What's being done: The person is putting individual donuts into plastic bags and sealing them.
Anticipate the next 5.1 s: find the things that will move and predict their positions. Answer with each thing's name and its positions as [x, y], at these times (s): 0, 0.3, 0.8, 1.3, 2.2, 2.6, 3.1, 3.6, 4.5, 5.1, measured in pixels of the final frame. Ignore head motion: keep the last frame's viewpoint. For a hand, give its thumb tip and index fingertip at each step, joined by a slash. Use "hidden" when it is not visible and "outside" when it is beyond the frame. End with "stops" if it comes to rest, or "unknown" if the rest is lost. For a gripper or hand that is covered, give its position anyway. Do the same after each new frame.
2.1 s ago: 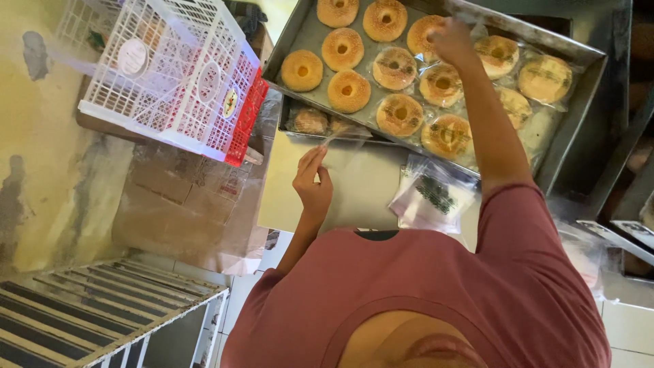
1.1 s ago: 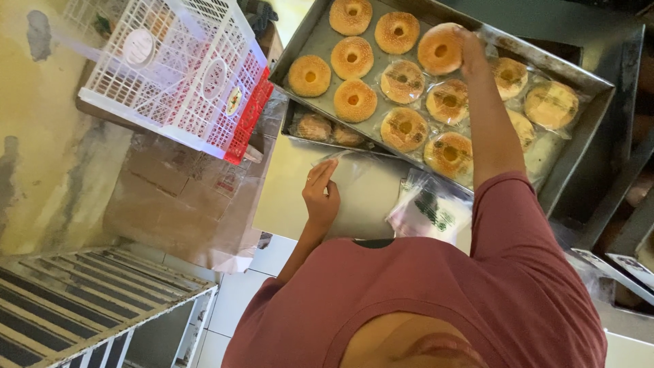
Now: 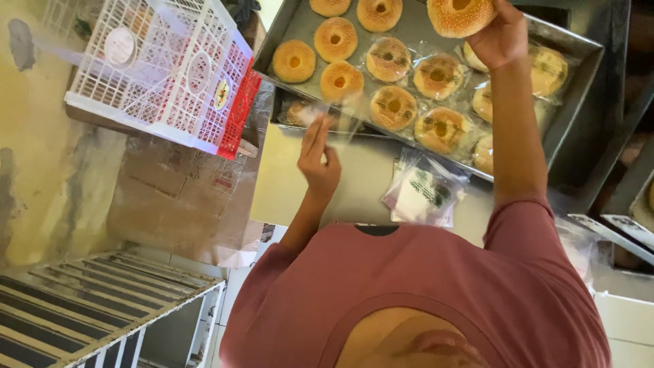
sesame donut: [460, 10] [474, 84] [456, 148] [468, 145] [465, 142] [465, 134] [467, 151] [463, 160] [455, 190] [453, 191]
clear plastic bag: [335, 119] [365, 98] [405, 105] [414, 110] [443, 119] [444, 124] [442, 140] [438, 150] [437, 171] [435, 175]
left hand: [323, 145]/[325, 119] [363, 123]/[371, 95] [412, 132]/[419, 106] [415, 152]/[436, 133] [431, 168]/[453, 160] [441, 180]/[466, 174] [423, 160]/[439, 133] [417, 157]/[433, 126] [414, 162]/[414, 135] [416, 154]/[420, 152]
right hand: outside [509, 65]/[483, 70] [481, 134]/[455, 126] [484, 138]/[463, 123] [470, 150]/[450, 137] [472, 143]/[462, 142] [452, 145]/[437, 142] [466, 166]/[470, 154] [445, 181]/[441, 169] [456, 173]/[449, 155]

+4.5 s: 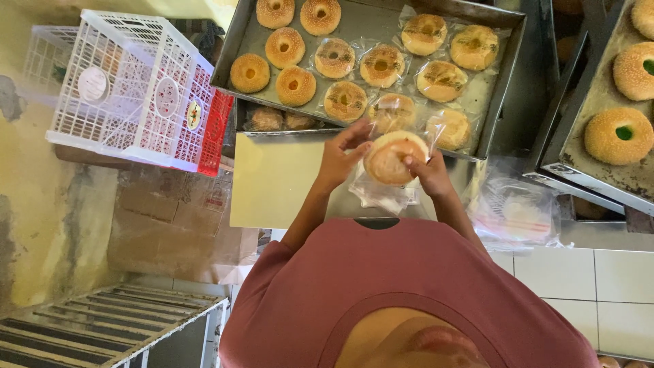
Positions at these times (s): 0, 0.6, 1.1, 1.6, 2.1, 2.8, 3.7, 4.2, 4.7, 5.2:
sesame donut: [394, 158] [393, 162] [397, 161] [399, 155] [396, 165] [402, 163] [381, 161] [386, 158] [385, 150] [387, 169]
clear plastic bag: [396, 151] [395, 155] [398, 156] [399, 151] [396, 162] [401, 158] [385, 158] [388, 153] [386, 150] [388, 167]
left hand: [370, 145]/[367, 119] [373, 138]/[379, 135] [372, 137]/[377, 138] [374, 129]/[382, 119] [381, 139]/[381, 113] [384, 140]/[393, 123] [351, 129]/[360, 116] [354, 125]/[363, 112] [347, 124]/[359, 122] [343, 139]/[346, 139]
right hand: [407, 160]/[403, 150] [413, 150]/[407, 135] [437, 136]/[425, 143] [444, 113]/[448, 116] [386, 128]/[385, 116] [428, 101]/[420, 106] [565, 80]/[556, 84] [423, 128]/[421, 104] [432, 120]/[430, 117] [441, 138]/[437, 145]

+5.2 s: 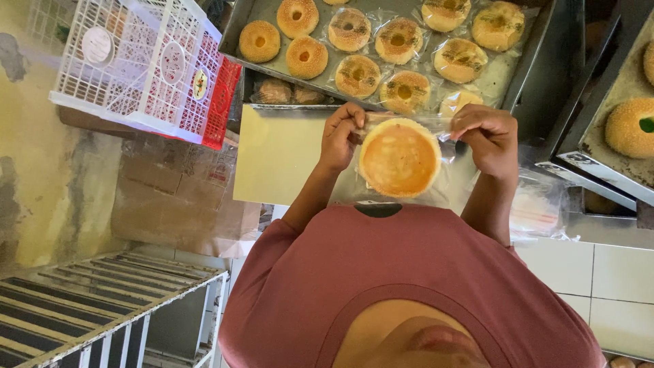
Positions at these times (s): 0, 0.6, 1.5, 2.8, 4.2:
sesame donut: [400, 157] [398, 154] [392, 124] outside outside
clear plastic bag: [401, 155] [399, 153] [392, 125] outside outside
left hand: [355, 124]/[358, 124] [362, 125]/[363, 113] [358, 119]/[363, 113] [380, 3]/outside [391, 181]/[397, 166]
right hand: [459, 128]/[455, 134] [444, 128]/[458, 111] [428, 130]/[427, 125] [413, 24]/[410, 18] [470, 223]/[489, 214]

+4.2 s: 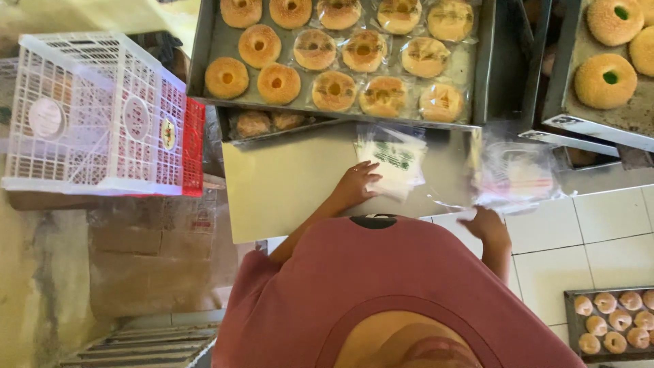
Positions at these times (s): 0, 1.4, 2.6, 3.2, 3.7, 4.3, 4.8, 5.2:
sesame donut: [278, 84] [278, 84] [278, 84] [278, 84] [278, 84] [278, 84] [265, 93] [256, 91]
clear plastic bag: [391, 159] [391, 159] [378, 156] [336, 149] [293, 159] [263, 174] [260, 176] [255, 174]
left hand: [376, 191]/[379, 175] [369, 187]/[368, 185] [363, 166]/[367, 162] [312, 170]/[321, 158] [268, 177]/[265, 152] [243, 190]/[238, 163] [240, 191]/[235, 165] [236, 192]/[229, 166]
right hand: [460, 214]/[475, 201] [429, 185]/[429, 161] [388, 150]/[388, 150] [362, 152]/[356, 148] [315, 124]/[317, 111] [280, 95]/[294, 76] [277, 81]/[291, 83] [268, 74]/[263, 74]

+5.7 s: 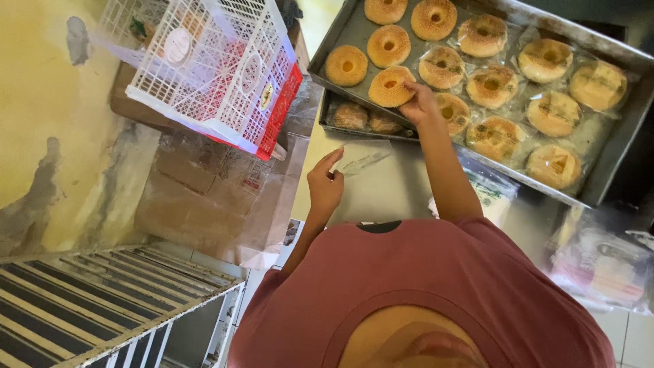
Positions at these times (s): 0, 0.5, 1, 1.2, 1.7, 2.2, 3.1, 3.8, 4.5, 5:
sesame donut: [392, 86] [444, 46] [478, 80] [476, 123] [479, 152] [504, 140] [498, 143] [492, 137] [501, 138] [476, 147]
clear plastic bag: [364, 160] [382, 157] [403, 88] [432, 84] [469, 116] [474, 122] [479, 120] [495, 141] [500, 139] [473, 140]
left hand: [335, 173]/[341, 146] [354, 164]/[358, 134] [385, 116]/[387, 90] [407, 119]/[420, 91] [460, 135]/[468, 109] [463, 150]/[489, 132] [469, 164]/[500, 149] [492, 193]/[522, 188] [454, 149]/[426, 124] [454, 143]/[457, 134]
right hand: [407, 79]/[398, 76] [470, 42]/[458, 34] [519, 71]/[493, 57] [527, 110]/[500, 114] [518, 144]/[495, 137] [539, 146]/[520, 128] [525, 150]/[505, 128] [524, 145]/[507, 128] [548, 145]/[520, 120] [521, 146]/[490, 129]

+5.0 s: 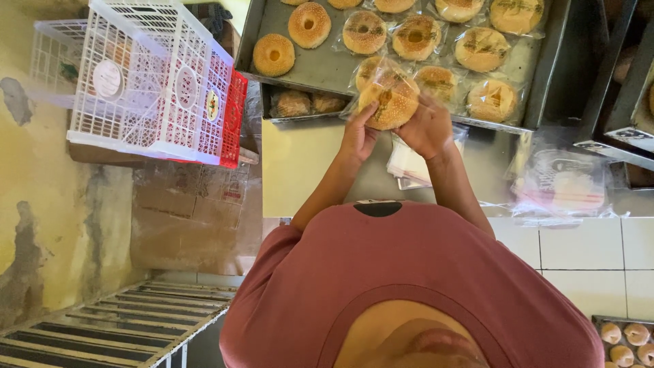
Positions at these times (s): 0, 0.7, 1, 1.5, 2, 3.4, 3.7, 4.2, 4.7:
sesame donut: [388, 100] [375, 101] [396, 122] [393, 139] [396, 127] [398, 148] [394, 166] [404, 163] [409, 168]
clear plastic bag: [386, 95] [383, 99] [402, 126] [394, 141] [400, 113] [398, 138] [395, 159] [405, 163] [409, 168]
left hand: [372, 103]/[377, 94] [355, 101]/[364, 98] [375, 110]/[388, 113] [368, 117]/[387, 128] [366, 114]/[375, 97] [372, 117]/[378, 102] [385, 123]/[389, 109] [400, 148]/[393, 130] [394, 143]/[390, 143]
right hand: [425, 88]/[394, 79] [458, 108]/[445, 103] [409, 127]/[432, 75] [405, 143]/[397, 127] [402, 129]/[405, 108] [418, 102]/[423, 98] [382, 108]/[386, 106] [432, 98]/[435, 96] [434, 156]/[447, 156]

